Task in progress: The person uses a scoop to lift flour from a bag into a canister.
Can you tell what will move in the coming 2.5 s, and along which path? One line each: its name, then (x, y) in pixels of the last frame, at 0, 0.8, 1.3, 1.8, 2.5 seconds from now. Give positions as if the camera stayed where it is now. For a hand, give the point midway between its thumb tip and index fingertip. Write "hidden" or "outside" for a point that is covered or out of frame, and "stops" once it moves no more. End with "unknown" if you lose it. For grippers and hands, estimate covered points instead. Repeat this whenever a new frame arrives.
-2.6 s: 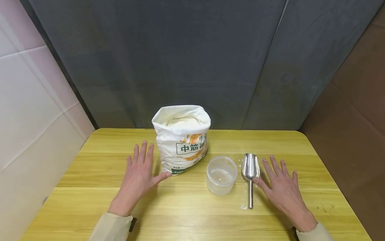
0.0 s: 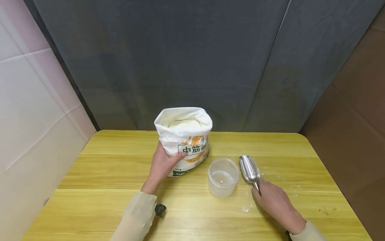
metal flour scoop: (252, 174) (261, 173) (261, 160) (252, 142) (233, 126)
right hand: (247, 190) (262, 183) (262, 171) (255, 154) (237, 137)

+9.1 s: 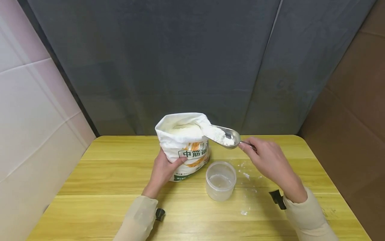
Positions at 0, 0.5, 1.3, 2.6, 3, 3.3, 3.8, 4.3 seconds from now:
metal flour scoop: (229, 138) (235, 151) (242, 167) (242, 172) (242, 172) (241, 172) (239, 172) (238, 171)
right hand: (234, 149) (240, 161) (247, 173) (246, 176) (249, 176) (247, 176) (245, 175) (243, 175)

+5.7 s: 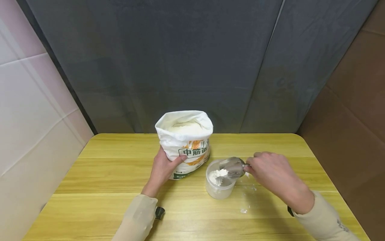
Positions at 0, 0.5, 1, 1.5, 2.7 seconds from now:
metal flour scoop: (235, 168) (237, 167) (242, 165) (243, 144) (216, 124)
right hand: (241, 169) (242, 169) (247, 168) (248, 153) (220, 131)

